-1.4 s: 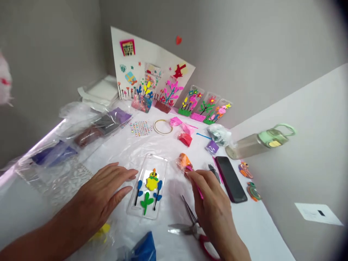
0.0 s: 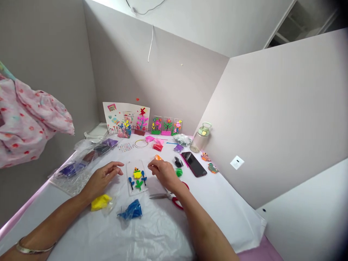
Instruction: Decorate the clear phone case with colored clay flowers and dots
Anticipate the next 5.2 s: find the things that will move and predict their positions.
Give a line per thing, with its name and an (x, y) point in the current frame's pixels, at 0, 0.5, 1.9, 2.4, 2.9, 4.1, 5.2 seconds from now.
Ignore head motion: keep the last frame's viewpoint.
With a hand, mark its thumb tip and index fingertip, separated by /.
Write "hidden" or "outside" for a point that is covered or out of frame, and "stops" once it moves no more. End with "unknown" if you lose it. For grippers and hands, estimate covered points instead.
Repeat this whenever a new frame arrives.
bag of blue clay: (131, 211) (129, 205) (123, 220) (124, 219) (123, 219) (120, 228) (119, 229)
left hand: (122, 168)/(123, 166) (111, 195)/(112, 187) (112, 225)/(113, 215) (114, 226)/(111, 221) (115, 220)/(117, 214) (99, 200)/(103, 198) (124, 164)/(126, 171)
right hand: (150, 167)/(147, 170) (124, 221)/(125, 205) (118, 232)/(119, 221) (117, 228)/(119, 220) (120, 226)/(119, 221) (117, 239)/(114, 225) (118, 237)/(119, 227)

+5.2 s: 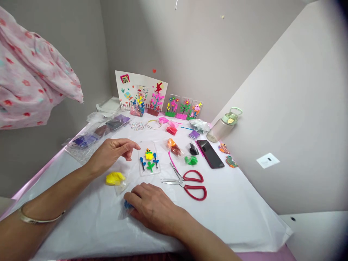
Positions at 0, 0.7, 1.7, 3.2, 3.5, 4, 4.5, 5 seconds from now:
left hand: (136, 143)/(138, 150) (137, 154)/(137, 154) (141, 157)/(139, 160) (143, 165)/(141, 167) (142, 165)/(141, 167) (142, 165)/(141, 167) (141, 163)/(140, 164) (141, 162)/(139, 165)
right hand: (129, 212)/(130, 203) (131, 209)/(131, 204) (157, 172)/(155, 169) (153, 176)/(153, 174) (146, 182)/(148, 181) (145, 183)/(145, 181) (142, 183)/(142, 179) (141, 182)/(142, 178)

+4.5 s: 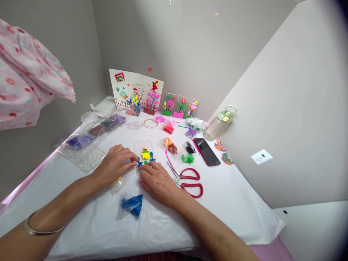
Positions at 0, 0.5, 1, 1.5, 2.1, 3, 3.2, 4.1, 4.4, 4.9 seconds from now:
pink sculpting tool: (169, 159) (169, 159) (169, 159) (169, 159) (169, 159) (169, 159) (169, 159) (157, 162) (157, 161) (149, 150)
left hand: (138, 163)/(136, 164) (137, 161)/(135, 165) (131, 160)/(131, 164) (133, 161)/(135, 163) (133, 162)/(136, 164) (130, 157)/(132, 152) (131, 155)/(132, 151) (131, 155)/(132, 152) (130, 155)/(132, 153) (132, 152)/(134, 153)
right hand: (139, 183)/(139, 179) (138, 182)/(139, 178) (135, 182)/(137, 177) (135, 182)/(136, 177) (136, 181)/(135, 175) (158, 166)/(152, 165) (161, 161)/(157, 161) (170, 166)/(169, 169) (169, 163)/(168, 168) (166, 158)/(164, 161)

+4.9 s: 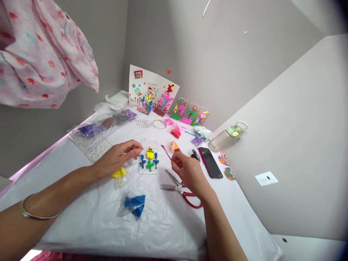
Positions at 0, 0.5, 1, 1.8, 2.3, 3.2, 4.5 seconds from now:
pink sculpting tool: (168, 154) (142, 154) (142, 158) (140, 162) (142, 164) (144, 163) (141, 163)
left hand: (143, 150)/(142, 152) (144, 153)/(141, 161) (142, 168)/(131, 161) stops
right hand: (173, 162)/(170, 164) (158, 155)/(159, 156) (155, 158)/(152, 161) (149, 161)/(147, 164) stops

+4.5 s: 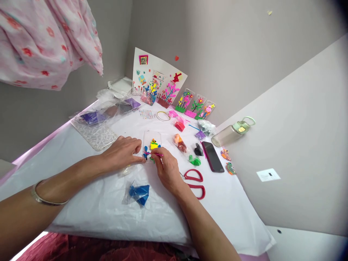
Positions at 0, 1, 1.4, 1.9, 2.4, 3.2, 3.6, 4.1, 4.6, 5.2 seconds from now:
left hand: (145, 160)/(136, 154) (145, 159)/(136, 154) (145, 160)/(136, 154) (144, 160)/(136, 154) (140, 154)/(137, 154) (142, 155)/(138, 154) (143, 154)/(138, 153) (142, 153)/(138, 153) (142, 153)/(141, 156) (142, 156)/(141, 157)

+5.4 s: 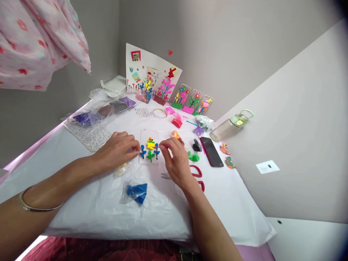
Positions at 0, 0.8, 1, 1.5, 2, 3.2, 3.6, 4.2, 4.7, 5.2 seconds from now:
clear phone case with clay chick and flowers: (150, 147) (151, 147) (152, 144) (153, 142) (152, 146) (162, 137) (161, 138) (159, 143) stops
left hand: (139, 152)/(137, 154) (136, 149)/(140, 144) (141, 145)/(141, 143) (143, 137)/(139, 140) (142, 136)/(137, 136) (142, 140)/(146, 141) (143, 141)/(146, 141) (143, 148)/(146, 149) (142, 149)/(147, 150) (142, 139)/(142, 137)
right hand: (162, 145)/(159, 151) (165, 150)/(160, 141) (165, 146)/(162, 137) (165, 143)/(164, 137) (166, 145)/(165, 143) (174, 138)/(173, 139) (173, 139)/(172, 139) (171, 141)/(170, 142) stops

